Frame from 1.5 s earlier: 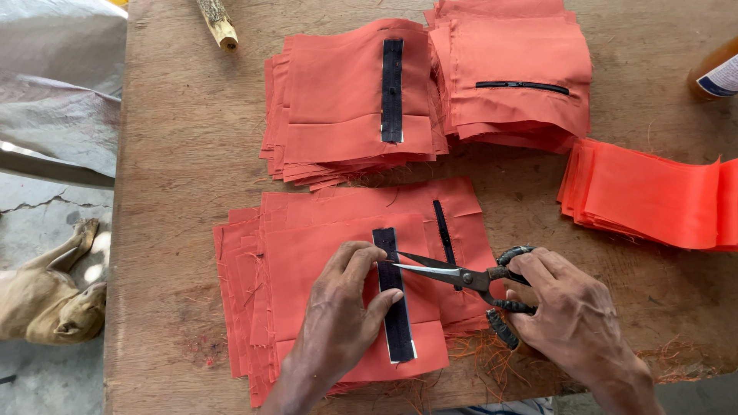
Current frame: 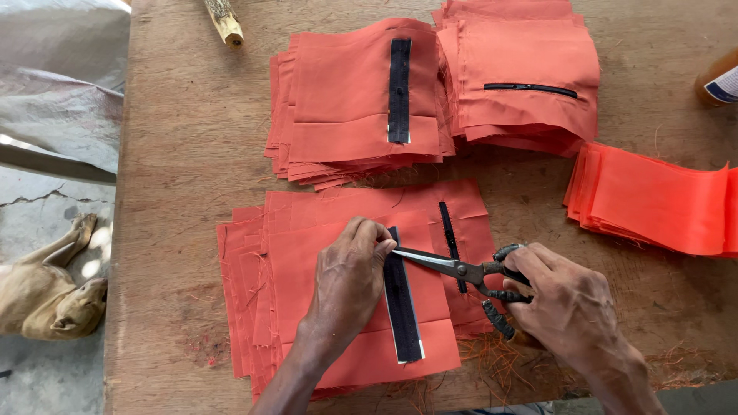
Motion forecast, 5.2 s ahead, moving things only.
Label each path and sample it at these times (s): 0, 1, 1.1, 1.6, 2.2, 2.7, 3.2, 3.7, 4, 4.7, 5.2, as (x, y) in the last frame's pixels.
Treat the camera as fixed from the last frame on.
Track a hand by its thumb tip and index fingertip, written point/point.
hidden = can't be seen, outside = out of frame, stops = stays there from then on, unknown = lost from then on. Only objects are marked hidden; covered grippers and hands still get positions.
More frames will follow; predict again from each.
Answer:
black-handled metal scissors: (467, 271) (521, 281) (521, 281) (519, 293) (518, 300) (543, 287) (541, 281) (523, 275) (529, 294) (528, 305) (542, 299)
coral fabric panel with black zipper: (363, 302) (362, 300) (362, 300) (369, 273) (375, 96) stops
coral fabric panel with black zipper: (450, 244) (450, 244) (450, 244) (450, 244) (450, 244) (407, 256) (409, 259) (403, 270) (407, 265) stops
left hand: (393, 241)/(385, 244) (430, 296)/(404, 289) (382, 255)/(364, 222) (365, 227)/(361, 215) (393, 83)/(392, 45) (447, 299)/(456, 285) (466, 289)/(460, 273) (462, 299)/(450, 283) (462, 280)/(454, 275) (460, 268)/(448, 268) (459, 279)/(456, 275)
right hand: (496, 295)/(507, 265) (536, 306)/(556, 289) (534, 302)/(555, 289) (536, 312)/(557, 299) (536, 318)/(555, 310) (544, 310)/(560, 295) (540, 301)/(557, 291) (530, 295)/(551, 287) (546, 320)/(563, 290) (573, 345)/(574, 303) (571, 331)/(587, 308)

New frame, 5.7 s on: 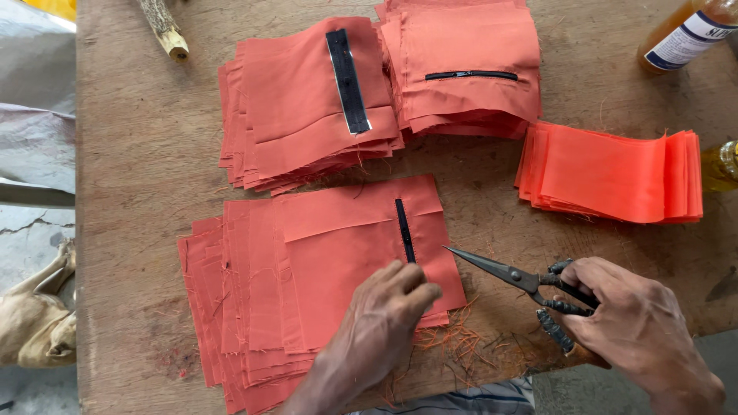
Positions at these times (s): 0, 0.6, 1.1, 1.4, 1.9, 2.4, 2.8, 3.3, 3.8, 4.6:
black-handled metal scissors: (521, 279) (519, 301) (508, 307) (504, 304) (512, 300) (512, 298) (512, 297) (509, 295) (518, 287) (546, 278)
coral fabric panel with black zipper: (369, 259) (370, 258) (370, 259) (370, 259) (371, 258) (373, 257) (372, 254) (370, 254) (369, 254) (382, 277)
left hand: (419, 310)/(431, 303) (422, 278)/(419, 280) (426, 278)/(419, 283) (427, 280)/(421, 280) (421, 293)/(418, 274) (428, 264)/(419, 266) (408, 272)/(439, 261) (408, 267)/(423, 265) (435, 301)/(445, 301) (355, 315)/(353, 308)
right hand: (565, 315)/(571, 282) (564, 340)/(569, 293) (553, 337)/(556, 292) (542, 325)/(552, 299) (539, 320)/(559, 299) (553, 330)/(556, 286) (553, 328)/(555, 285) (551, 321)/(553, 280) (553, 307)/(566, 287) (572, 296)/(590, 278)

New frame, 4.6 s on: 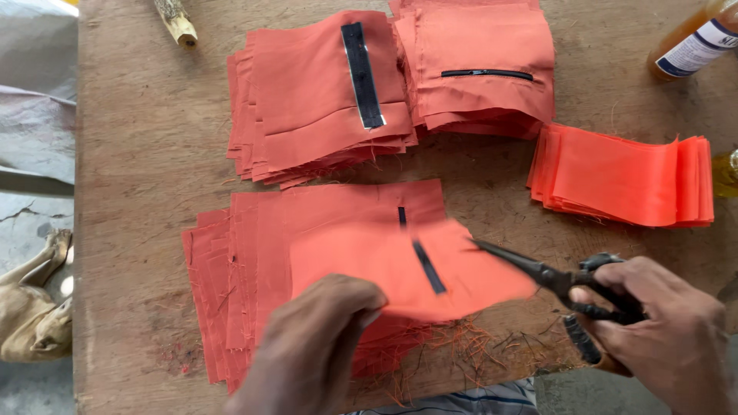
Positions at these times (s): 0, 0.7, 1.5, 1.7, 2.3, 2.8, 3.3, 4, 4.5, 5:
black-handled metal scissors: (553, 280) (502, 278) (459, 267) (453, 273) (450, 263) (443, 256) (463, 260) (450, 279) (445, 259) (444, 260)
coral fabric panel with black zipper: (398, 274) (322, 285) (321, 286) (322, 288) (323, 286) stops
left hand: (370, 313)/(369, 304) (342, 224)/(339, 220) (371, 274)/(358, 247) (360, 252)/(357, 251) (359, 237)/(355, 235) (358, 232)/(353, 234) (355, 263)/(355, 250) (356, 244)/(352, 247) (359, 239)/(354, 243) (356, 237)/(351, 242)
right hand: (579, 298)/(597, 281) (540, 305)/(553, 267) (493, 291)/(500, 257) (490, 293)/(494, 261) (483, 287)/(489, 253) (473, 279)/(483, 249) (495, 282)/(508, 258) (488, 296)/(491, 263) (474, 279)/(484, 249) (471, 275)/(485, 256)

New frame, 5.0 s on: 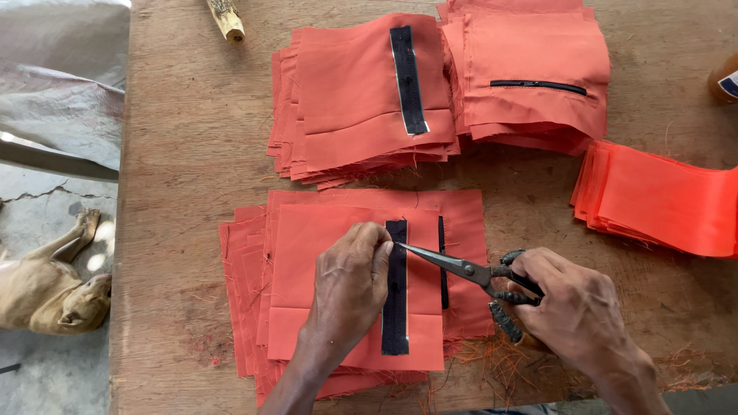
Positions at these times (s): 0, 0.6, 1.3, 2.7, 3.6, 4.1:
black-handled metal scissors: (474, 272) (523, 276) (521, 278) (519, 313) (523, 277) (534, 274)
coral fabric panel with black zipper: (357, 287) (354, 286) (351, 274) (362, 122) (357, 101) (357, 101)
coral fabric panel with black zipper: (461, 247) (461, 247) (461, 247) (461, 247) (461, 247) (418, 267)
left hand: (390, 243)/(385, 248) (506, 382)/(511, 366) (367, 210)/(364, 199) (351, 45)/(345, 43) (430, 225)/(446, 208) (452, 246)/(454, 248)
right hand: (502, 290)/(518, 272) (541, 309)/(564, 288) (538, 305)/(557, 288) (546, 322)/(559, 321) (542, 305)/(560, 287) (549, 306)/(565, 289)

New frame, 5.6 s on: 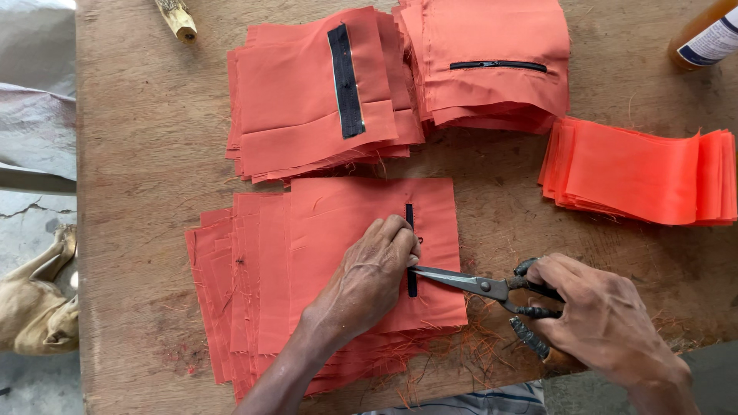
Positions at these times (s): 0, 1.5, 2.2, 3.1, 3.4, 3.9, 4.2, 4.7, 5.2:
black-handled metal scissors: (490, 287) (513, 309) (514, 305) (512, 308) (515, 305) (505, 304) (517, 290) (514, 283) (514, 284)
left hand: (413, 257)/(411, 254) (417, 281)/(414, 283) (423, 279)/(414, 286) (427, 276)/(417, 281) (426, 280)/(417, 282) (415, 279)/(417, 277) (447, 349)/(459, 353) (446, 338)/(417, 352) (415, 243)/(408, 244)
right hand: (530, 318)/(534, 285) (556, 341)/(560, 304) (561, 343)/(564, 300) (562, 346)/(561, 300) (566, 344)/(566, 299) (547, 334)/(560, 305) (554, 324)/(563, 294) (548, 319)/(557, 292) (546, 319)/(558, 294)

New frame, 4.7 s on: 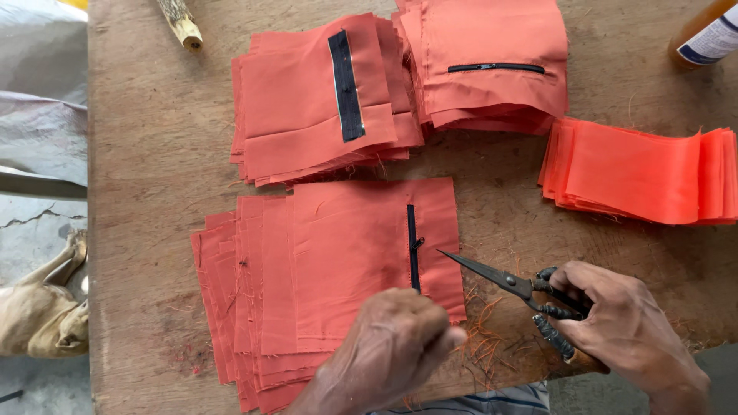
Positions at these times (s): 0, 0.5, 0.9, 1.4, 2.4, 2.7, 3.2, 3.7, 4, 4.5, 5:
black-handled metal scissors: (517, 285) (517, 286) (519, 286) (522, 282) (524, 284) (494, 276) (470, 257) (447, 246) (485, 234) (504, 287) (489, 289)
coral fabric panel with black zipper: (377, 257) (378, 255) (375, 254) (374, 242) (330, 287) (330, 287) (332, 285) (334, 287) (326, 290) stops
left hand: (447, 339)/(419, 354) (416, 246)/(409, 246) (388, 333)/(402, 290) (375, 279)/(393, 278) (330, 223)/(335, 204) (377, 238)/(369, 223) (360, 218)/(357, 219) (362, 217)/(358, 222) (387, 264)/(401, 244) (368, 285)/(367, 279) (360, 282)/(358, 277)
right hand: (551, 321)/(560, 294) (550, 321)/(561, 296) (552, 322)/(564, 299) (557, 320)/(562, 293) (559, 320)/(569, 288) (530, 308)/(539, 268) (503, 289)/(509, 247) (482, 273)/(489, 238) (509, 266)/(527, 249) (541, 317)/(550, 273) (526, 319)/(532, 277)

